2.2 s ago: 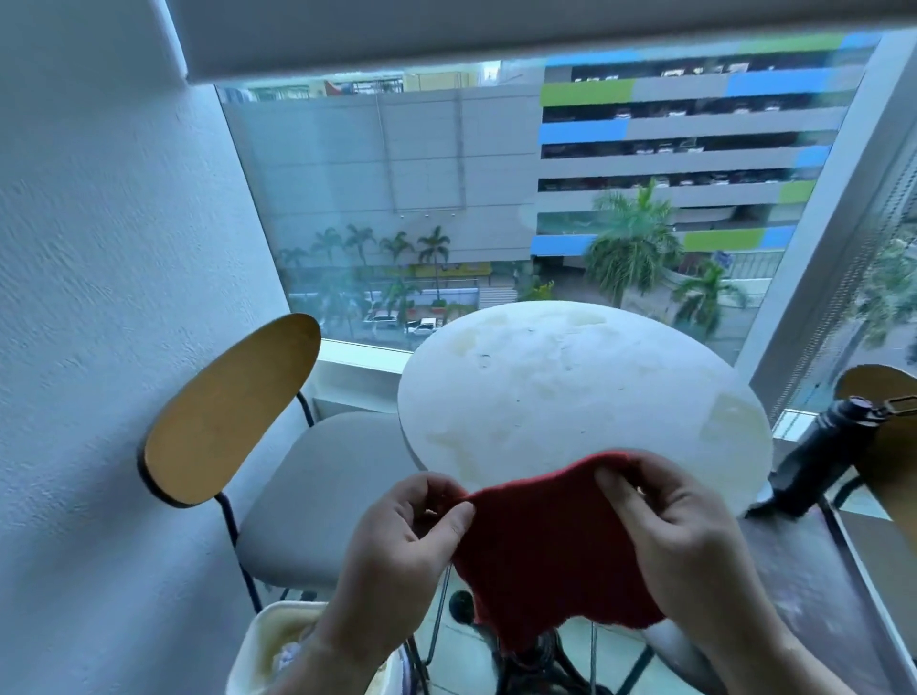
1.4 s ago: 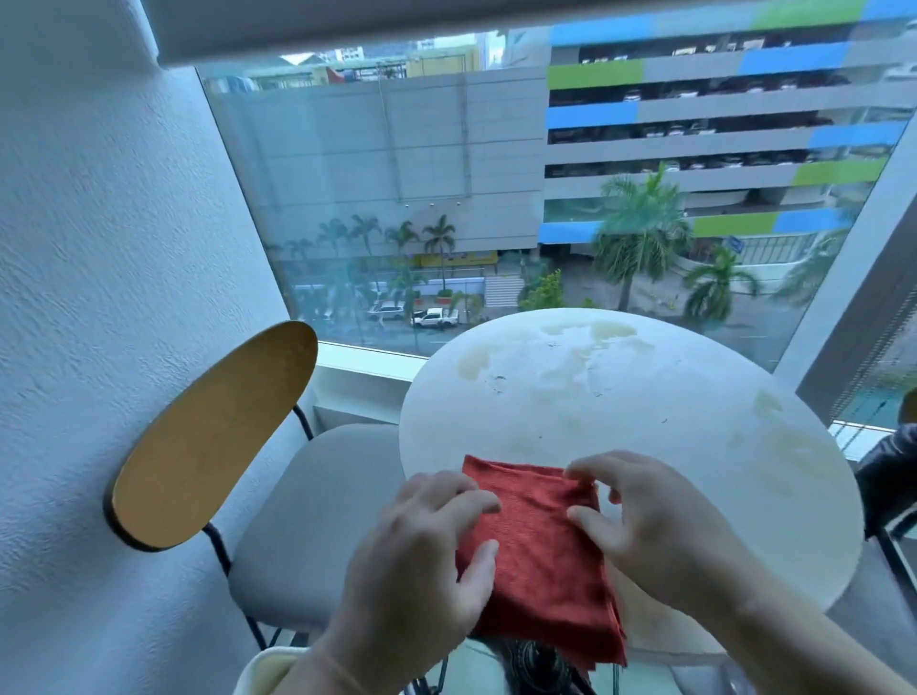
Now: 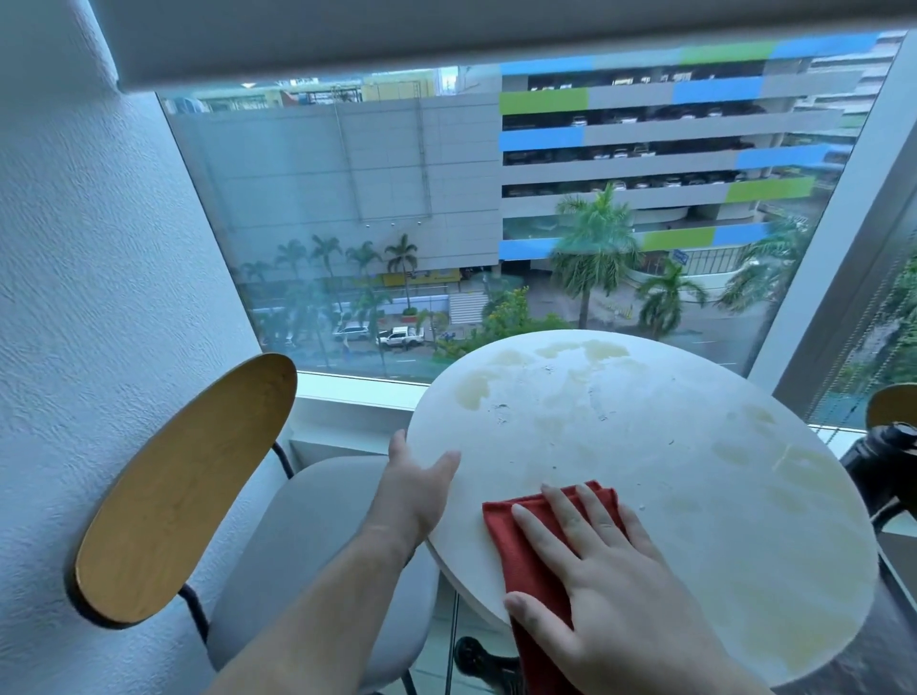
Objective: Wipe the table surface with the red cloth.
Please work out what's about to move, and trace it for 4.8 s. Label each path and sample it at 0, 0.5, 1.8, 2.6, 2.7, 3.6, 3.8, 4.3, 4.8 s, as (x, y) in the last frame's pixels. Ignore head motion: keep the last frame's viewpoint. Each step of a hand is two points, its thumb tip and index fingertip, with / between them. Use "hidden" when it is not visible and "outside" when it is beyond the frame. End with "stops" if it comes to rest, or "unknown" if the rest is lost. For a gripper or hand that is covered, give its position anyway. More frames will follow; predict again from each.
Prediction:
red cloth: (548, 577) (536, 575) (536, 545) (542, 560) (536, 536) (525, 520) (532, 482) (560, 544) (518, 460)

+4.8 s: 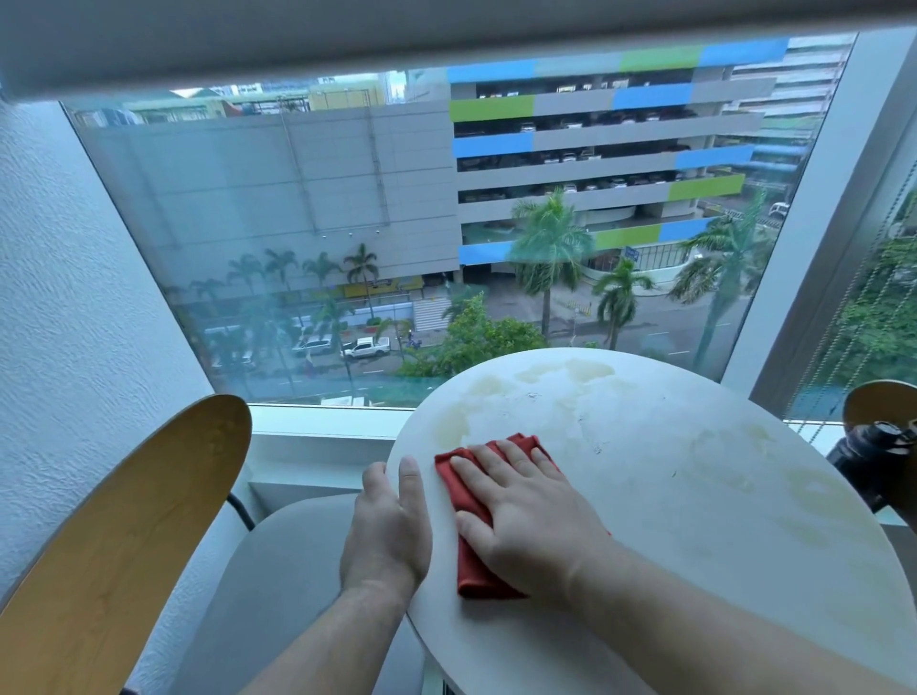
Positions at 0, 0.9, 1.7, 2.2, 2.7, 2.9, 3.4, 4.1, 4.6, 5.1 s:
red cloth: (512, 513) (473, 508) (514, 508) (502, 461) (509, 514) (490, 509) (528, 484) (495, 461) (490, 479) (507, 440)
left hand: (401, 455)/(392, 463) (401, 440)/(400, 457) (412, 472)/(396, 472) (414, 473)/(392, 476) (413, 474)/(391, 473) (412, 474)/(392, 471) (406, 463)/(397, 469) (395, 423)/(400, 447) (394, 433)/(407, 452) (407, 415)/(404, 433)
right hand: (457, 508)/(455, 445) (423, 506)/(413, 450) (452, 524)/(449, 447) (451, 465)/(457, 411) (456, 518)/(450, 449) (443, 509)/(429, 454) (482, 475)/(474, 426) (449, 458)/(444, 410) (441, 478)/(427, 426) (459, 442)/(461, 391)

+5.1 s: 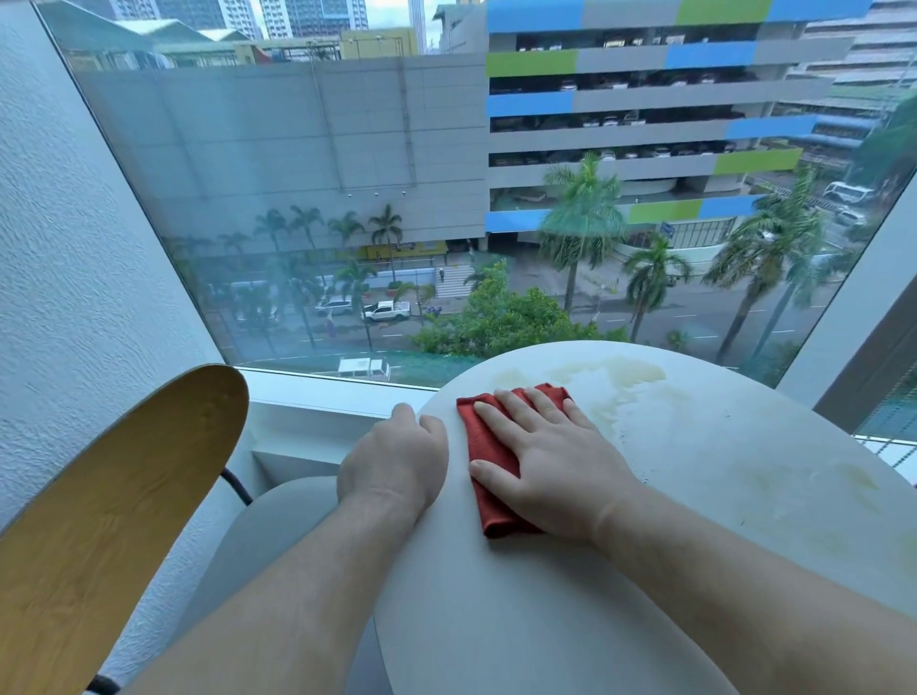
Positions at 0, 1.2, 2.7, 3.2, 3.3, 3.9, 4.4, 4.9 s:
red cloth: (530, 457) (538, 464) (542, 389) (572, 404) (557, 397) (563, 398) (538, 431) (527, 413)
left hand: (412, 414)/(409, 433) (435, 391)/(433, 415) (439, 376)/(438, 405) (438, 375)/(439, 403) (439, 374)/(438, 401) (437, 377)/(438, 407) (438, 379)/(435, 406) (398, 422)/(400, 448)
right hand: (472, 456)/(478, 390) (484, 459)/(484, 395) (501, 373)/(508, 338) (530, 393)/(533, 349) (514, 386)/(520, 344) (521, 390)/(524, 346) (498, 429)/(493, 376) (486, 410)/(482, 364)

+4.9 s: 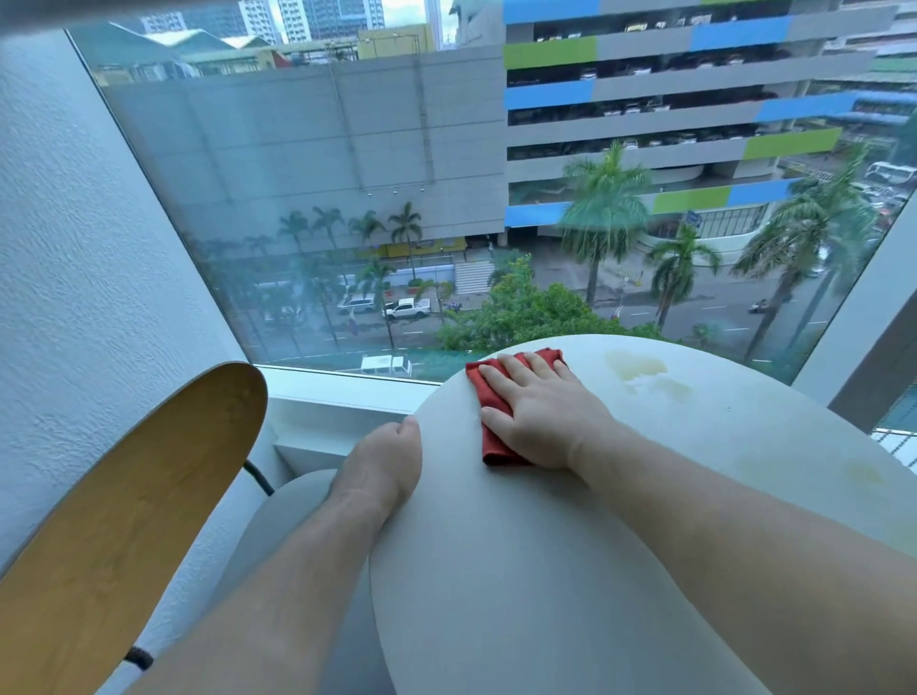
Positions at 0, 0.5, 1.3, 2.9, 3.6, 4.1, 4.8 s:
red cloth: (526, 406) (567, 515) outside outside outside outside (901, 691)
left hand: (401, 415)/(406, 440) (383, 434)/(378, 457) (427, 499)/(419, 496) (836, 645)/(707, 519) outside/(806, 599) outside/(844, 631) outside/(896, 542)
right hand: (484, 403)/(483, 359) (513, 517)/(508, 442) (585, 682)/(581, 562) (767, 379)/(768, 400) (846, 409)/(812, 386) (877, 436)/(848, 417) (890, 440)/(861, 428)

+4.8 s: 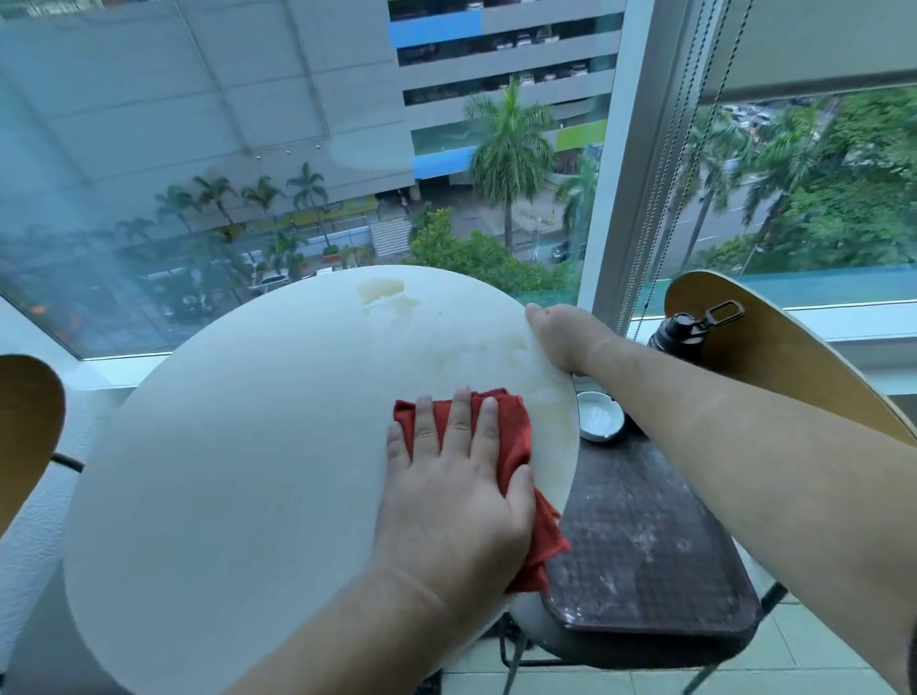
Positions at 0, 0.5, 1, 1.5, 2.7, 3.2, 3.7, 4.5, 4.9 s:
red cloth: (470, 490) (416, 538) (455, 436) (419, 476) (485, 423) (509, 481) (424, 376) (448, 368) (507, 395)
left hand: (524, 460)/(492, 388) (474, 523)/(449, 444) (508, 412)/(486, 353) (468, 447)/(459, 374) (536, 395)/(519, 339) (556, 497)/(552, 430) (466, 351)/(449, 310) (486, 346)/(477, 304) (556, 380)/(557, 328)
right hand: (564, 318)/(558, 313) (556, 318)/(551, 312) (539, 309)/(543, 340) (534, 305)/(538, 336) (531, 304)/(537, 334) (532, 303)/(532, 330) (529, 301)/(523, 332) (558, 363)/(549, 386) (602, 369)/(572, 375)

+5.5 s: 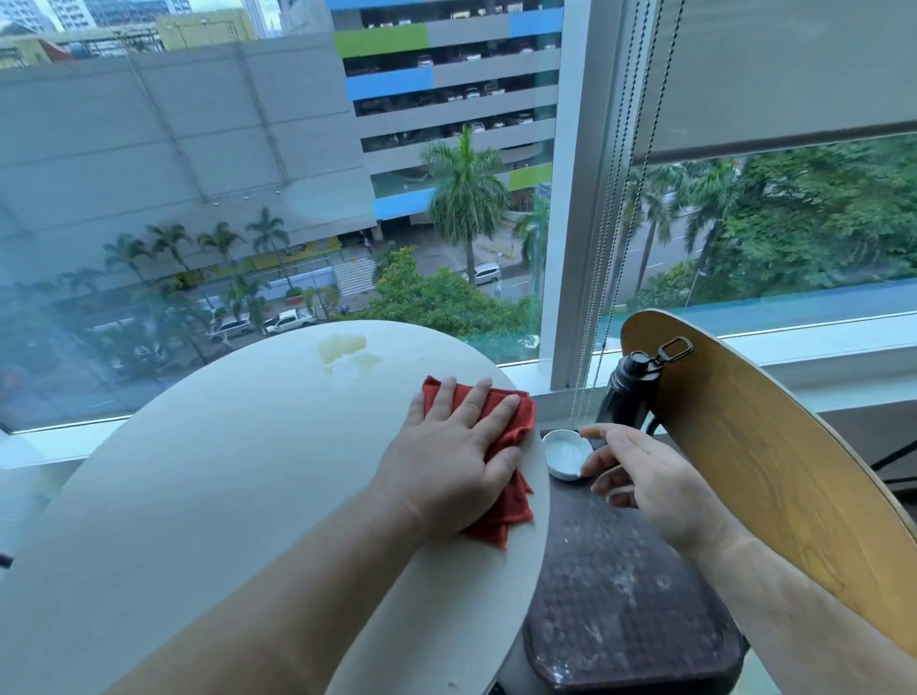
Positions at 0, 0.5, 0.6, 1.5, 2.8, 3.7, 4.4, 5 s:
red cloth: (476, 457) (510, 522) (494, 542) (443, 439) (398, 365) (326, 360) (134, 492) (91, 683)
left hand: (518, 445)/(517, 386) (565, 516)/(536, 430) (488, 491)/(490, 431) (244, 406)/(248, 398) (246, 398)/(246, 388) (117, 422)/(131, 443) (23, 518)/(93, 526) outside/(47, 648)
right hand: (615, 428)/(581, 434) (550, 422)/(523, 406) (506, 447)/(483, 424) (386, 414)/(407, 370) (354, 350)/(364, 320) (280, 347)/(293, 321) (62, 494)/(66, 452) outside

